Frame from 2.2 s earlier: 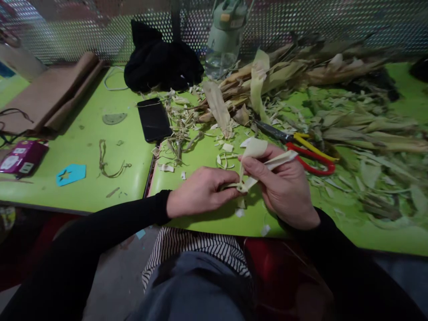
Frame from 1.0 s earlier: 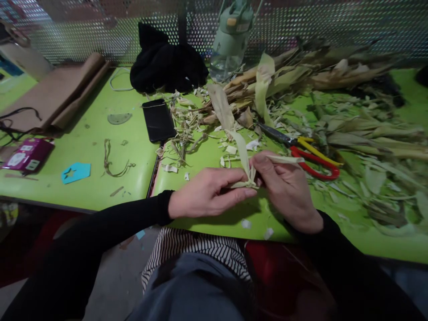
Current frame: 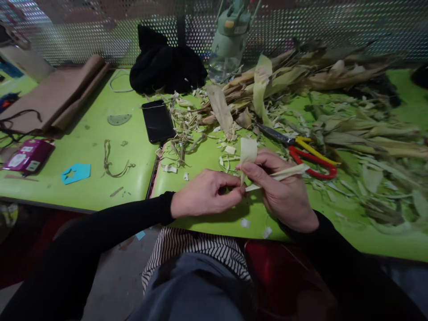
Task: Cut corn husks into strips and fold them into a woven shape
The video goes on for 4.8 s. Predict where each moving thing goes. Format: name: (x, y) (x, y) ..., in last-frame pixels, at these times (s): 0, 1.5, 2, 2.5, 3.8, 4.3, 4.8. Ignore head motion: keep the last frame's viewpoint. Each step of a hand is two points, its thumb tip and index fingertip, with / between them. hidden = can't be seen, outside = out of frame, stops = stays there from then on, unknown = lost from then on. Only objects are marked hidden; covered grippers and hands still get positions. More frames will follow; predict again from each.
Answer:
pale knotted corn husk strips: (245, 181) (236, 161) (235, 160) (236, 164) (239, 161) (235, 167) (242, 169)
left hand: (240, 192)/(238, 200) (233, 154)/(229, 161) (238, 165)/(228, 167) (231, 172)/(227, 177) (242, 167)/(237, 168) (233, 177)/(233, 178) (238, 178)/(237, 174)
right hand: (240, 162)/(243, 176) (241, 158)/(239, 168) (239, 164)/(239, 165) (239, 171)/(241, 176) (241, 157)/(235, 158) (232, 164)/(233, 164) (244, 152)/(250, 160)

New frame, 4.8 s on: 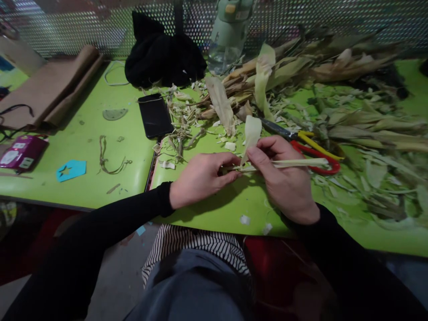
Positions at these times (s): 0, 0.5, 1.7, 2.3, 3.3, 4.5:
pale knotted corn husk strips: (243, 165) (249, 175) (244, 160) (239, 158) (243, 157) (240, 160)
left hand: (238, 174)/(237, 170) (251, 182)/(242, 184) (242, 166)/(235, 167) (239, 164)/(235, 166) (244, 164)/(235, 164) (239, 154)/(235, 163)
right hand: (245, 146)/(251, 154) (243, 148)/(246, 156) (253, 149)/(246, 163) (238, 158)/(239, 159) (241, 153)/(246, 167) (229, 164)/(234, 160)

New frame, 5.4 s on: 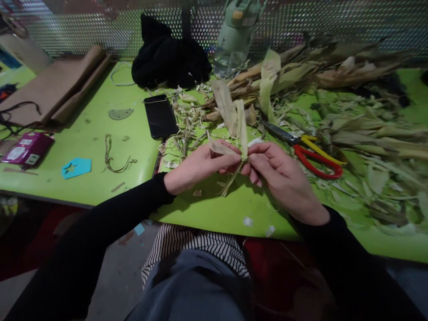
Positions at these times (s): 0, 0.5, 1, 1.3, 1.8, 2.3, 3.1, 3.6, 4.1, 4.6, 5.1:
pale knotted corn husk strips: (243, 158) (240, 158) (237, 157) (240, 153) (241, 158) (230, 150) (236, 160) (244, 159) (240, 159) (239, 176) (242, 160)
left hand: (246, 155)/(239, 158) (247, 160)/(238, 158) (240, 154)/(236, 158) (234, 156)/(240, 150) (239, 162)/(239, 159) (232, 150)/(226, 144) (233, 166)/(234, 162) (244, 169)/(242, 170) (239, 160)/(232, 167) (232, 184)/(230, 181) (244, 162)/(237, 167)
right hand: (247, 153)/(245, 156) (241, 160)/(242, 156) (254, 149)/(251, 148) (249, 161)/(241, 158) (248, 157)/(245, 159) (238, 164)/(237, 165) (244, 170)/(231, 166) (243, 161)/(249, 147) (245, 168)/(237, 164) (238, 177)/(234, 179) (249, 163)/(246, 161)

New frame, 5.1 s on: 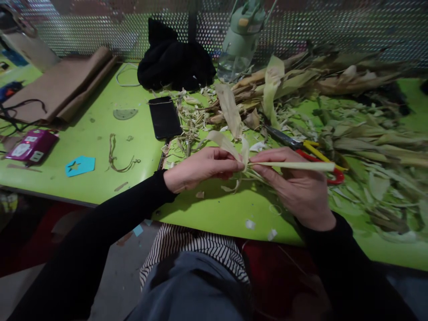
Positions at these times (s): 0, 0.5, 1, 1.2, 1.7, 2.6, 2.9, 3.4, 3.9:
pale knotted corn husk strips: (245, 163) (239, 164) (244, 163) (246, 162) (244, 160) (248, 169) (251, 175) (245, 173) (249, 178)
left hand: (247, 165)/(240, 170) (238, 165)/(233, 168) (240, 172)/(239, 174) (246, 175)/(241, 175) (249, 164)/(242, 184) (256, 177)/(253, 183) (248, 179)/(247, 181) stops
right hand: (252, 166)/(249, 164) (249, 172)/(238, 172) (244, 170)/(241, 167) (246, 165)/(252, 145) (244, 168)/(241, 159) (252, 161)/(249, 161) (257, 160)/(256, 159) (242, 169)/(242, 151) (248, 167)/(247, 156)

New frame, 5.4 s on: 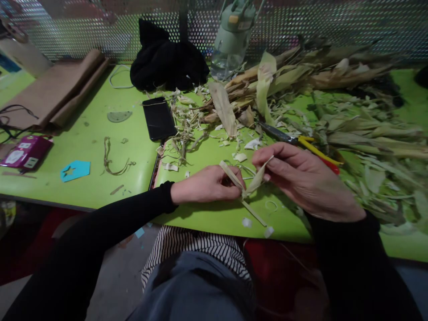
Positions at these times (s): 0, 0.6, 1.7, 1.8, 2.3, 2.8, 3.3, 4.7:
pale knotted corn husk strips: (245, 192) (244, 188) (236, 161) (237, 159) (240, 160) (240, 163) (244, 166) (249, 164)
left hand: (239, 193)/(240, 193) (238, 190)/(238, 190) (235, 171)/(234, 166) (235, 170)/(234, 165) (235, 170)/(236, 163) (239, 171)/(237, 164) (241, 177)/(241, 168) (236, 168)/(238, 154)
right hand: (259, 158)/(258, 160) (260, 156)/(240, 156) (240, 171)/(231, 172) (240, 171)/(232, 174) (243, 169)/(237, 172) (249, 171)/(238, 172) (247, 171)/(242, 174) (233, 176)/(235, 163)

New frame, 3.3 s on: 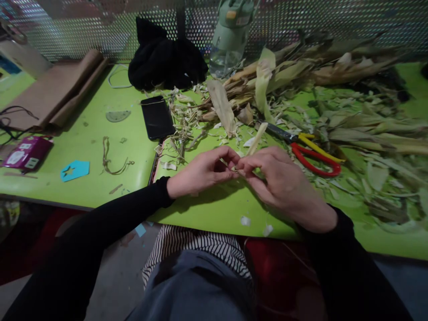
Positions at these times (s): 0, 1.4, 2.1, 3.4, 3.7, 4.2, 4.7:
pale knotted corn husk strips: (242, 164) (247, 162) (246, 157) (235, 153) (233, 160) (238, 156) (241, 137)
left hand: (240, 175)/(239, 166) (234, 166)/(236, 152) (236, 169)/(237, 163) (250, 157)/(221, 172) (245, 163)/(237, 183) (242, 168)/(239, 170) (241, 137)/(231, 150)
right hand: (246, 169)/(241, 172) (231, 174)/(234, 161) (243, 158)/(243, 158) (260, 157)/(270, 179) (242, 164)/(232, 167) (240, 151)/(232, 153) (246, 133)/(247, 143)

